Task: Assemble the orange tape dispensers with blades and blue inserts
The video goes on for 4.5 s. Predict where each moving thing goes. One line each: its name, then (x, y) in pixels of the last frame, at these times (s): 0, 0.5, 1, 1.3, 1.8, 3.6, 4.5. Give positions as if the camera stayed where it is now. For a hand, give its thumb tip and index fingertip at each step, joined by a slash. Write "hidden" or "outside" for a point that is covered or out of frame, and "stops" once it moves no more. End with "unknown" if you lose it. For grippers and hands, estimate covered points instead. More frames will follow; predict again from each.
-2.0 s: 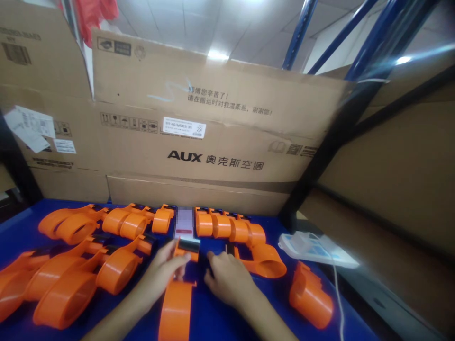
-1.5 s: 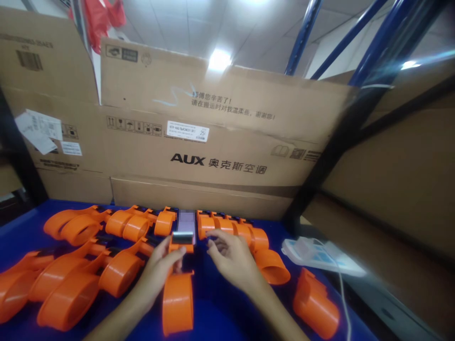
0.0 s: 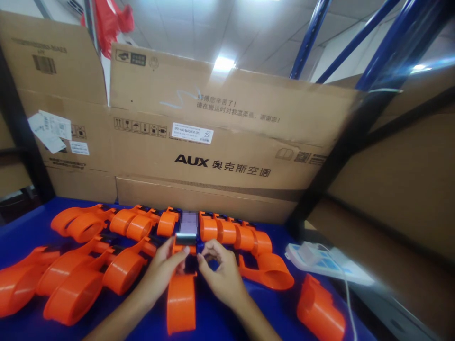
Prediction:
orange tape dispenser: (181, 288) (182, 288) (182, 289) (182, 296) (185, 303) (181, 279) (194, 272)
small blue insert: (199, 250) (199, 251) (198, 252) (199, 256) (202, 264) (182, 237) (183, 240)
blue plastic guard plate: hidden hidden hidden hidden hidden (204, 261) (196, 243)
left hand: (190, 247)/(188, 246) (190, 248)/(189, 248) (191, 248)/(190, 247) (193, 251)/(193, 249) (203, 277)/(199, 240) (180, 237)/(182, 235) (185, 242)/(183, 233)
right hand: (199, 253)/(203, 258) (201, 255)/(201, 254) (200, 256)/(201, 260) (202, 259)/(205, 262) (208, 253)/(203, 242) (210, 240)/(206, 243) (200, 252)/(195, 235)

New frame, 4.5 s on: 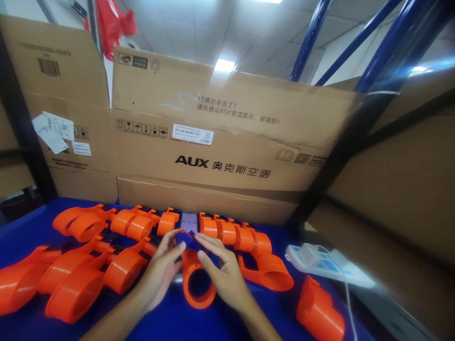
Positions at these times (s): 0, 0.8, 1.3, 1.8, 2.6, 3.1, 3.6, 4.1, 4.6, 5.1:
orange tape dispenser: (194, 272) (194, 268) (188, 254) (185, 253) (200, 269) (195, 268) (243, 221) (286, 242) (282, 248) (282, 248)
small blue insert: (183, 240) (181, 252) hidden hidden hidden hidden hidden hidden hidden hidden
blue plastic guard plate: (196, 242) (206, 256) (198, 264) (197, 264) (196, 249) (188, 246) (227, 205) hidden hidden hidden
left hand: (185, 242)/(183, 233) (183, 251)/(182, 225) (187, 253)/(180, 234) (186, 252)/(178, 235) (183, 251)/(185, 230) (179, 239)/(181, 235) (178, 237)/(184, 232) (180, 241)/(186, 242) (182, 242)/(187, 243) (184, 242)/(188, 246)
right hand: (200, 252)/(195, 235) (199, 264)/(200, 236) (193, 271)/(196, 239) (192, 272)/(197, 238) (207, 257)/(203, 234) (213, 246)/(204, 241) (252, 231)/(255, 217) (287, 235)/(297, 234) (295, 264)/(301, 263) (312, 277)/(314, 288)

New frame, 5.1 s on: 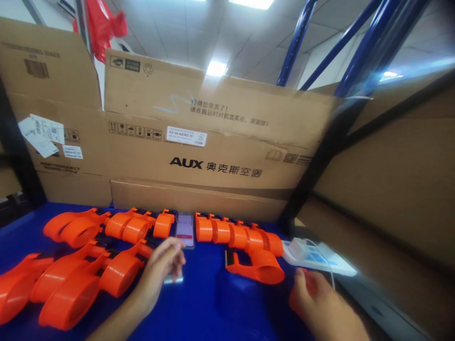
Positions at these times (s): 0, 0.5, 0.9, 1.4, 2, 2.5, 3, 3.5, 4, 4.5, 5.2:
orange tape dispenser: (302, 292) (205, 265) (166, 261) (161, 267) (175, 284) (171, 285) (169, 282) (177, 290) (177, 283) (181, 289) (180, 287)
silver metal blade: (173, 279) hidden hidden hidden (212, 231) (203, 235) (201, 236) (199, 238) (194, 234) (188, 237) (189, 237)
left hand: (180, 242)/(184, 245) (186, 248)/(192, 238) (161, 230)/(173, 244) (158, 230)/(170, 248) (176, 239)/(177, 247) (174, 238)/(177, 259) (170, 235)/(179, 258) (182, 244)/(183, 252) (177, 238)/(178, 252) (184, 244)/(187, 248) (181, 243)/(179, 267)
right hand: (300, 269)/(302, 278) (207, 277)/(200, 266) (199, 237)/(189, 236) (179, 278)/(179, 281) (212, 228)/(211, 231) (205, 234)/(201, 234) (202, 236)/(199, 242) (202, 240)/(203, 253) (205, 235)/(203, 239) (199, 244)/(195, 244) (229, 274)/(223, 270)

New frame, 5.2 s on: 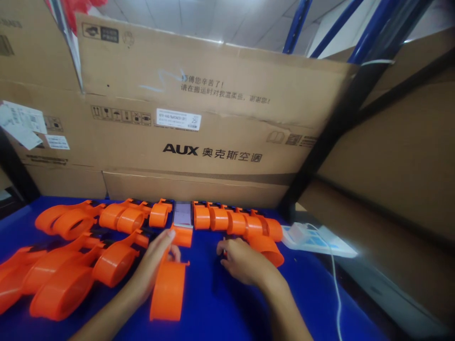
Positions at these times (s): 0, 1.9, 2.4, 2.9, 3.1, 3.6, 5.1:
orange tape dispenser: (170, 278) (135, 263) (153, 267) (160, 270) (160, 271) (176, 278) (175, 280)
silver metal blade: (183, 226) (148, 208) (164, 214) (171, 217) (172, 218) (182, 227) hidden
black blade holder: hidden hidden hidden hidden hidden (199, 219) (177, 233)
left hand: (175, 233)/(174, 256) (135, 216)/(146, 224) (153, 221)/(157, 236) (165, 224)/(170, 221) (165, 225)/(166, 243) (178, 235)/(179, 244) (184, 241)/(181, 234)
right hand: (227, 261)/(221, 257) (200, 239)/(198, 235) (171, 258)/(158, 247) (172, 264)/(170, 259) (169, 265)/(171, 261) (200, 225)/(199, 216) (193, 257)/(194, 248)

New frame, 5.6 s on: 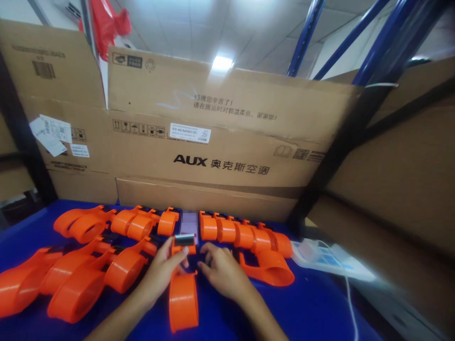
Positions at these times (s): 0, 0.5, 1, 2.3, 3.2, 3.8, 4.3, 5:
orange tape dispenser: (183, 289) (183, 288) (183, 288) (184, 296) (178, 301) (179, 299) (179, 302) (176, 286)
small blue insert: hidden (203, 238) (196, 243) hidden (188, 253) (189, 253) (189, 254) (182, 239)
left hand: (189, 246)/(189, 243) (188, 244)/(189, 242) (186, 243)/(185, 243) (192, 250)/(193, 237) (195, 257)/(196, 242) (194, 252)/(195, 240) (195, 251)/(195, 240) (183, 238)/(186, 241)
right hand: (203, 261)/(200, 255) (204, 240)/(200, 245) (198, 250)/(195, 240) (207, 240)/(203, 227) (196, 248)/(198, 241) (208, 240)/(202, 252) (227, 301)/(218, 296) (206, 270)/(209, 267)

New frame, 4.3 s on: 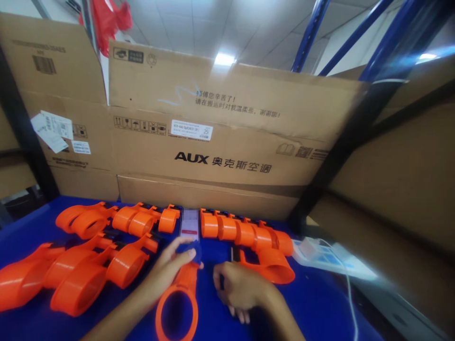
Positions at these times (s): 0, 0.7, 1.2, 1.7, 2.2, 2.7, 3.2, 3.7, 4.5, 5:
orange tape dispenser: (180, 297) (177, 282) (177, 287) (177, 286) (176, 286) (177, 280) (181, 284) (197, 263) (188, 252) (183, 248)
small blue insert: (190, 251) (182, 236) (183, 237) (180, 237) (177, 237) (177, 236) (181, 241) (181, 238) hidden hidden
blue plastic guard plate: hidden hidden (207, 276) (208, 243) (208, 237) (203, 246) (196, 242) (200, 240) (204, 257) (197, 262)
left hand: (196, 248)/(195, 237) (184, 235)/(187, 238) (185, 236)/(192, 241) unknown
right hand: (227, 298)/(218, 292) (207, 267)/(209, 264) (210, 249)/(209, 247) (217, 234)/(223, 222) (213, 237)/(217, 233) (212, 235)/(197, 236) (203, 244)/(198, 237) (202, 246)/(200, 230) (198, 264)/(199, 234) (196, 266)/(195, 233)

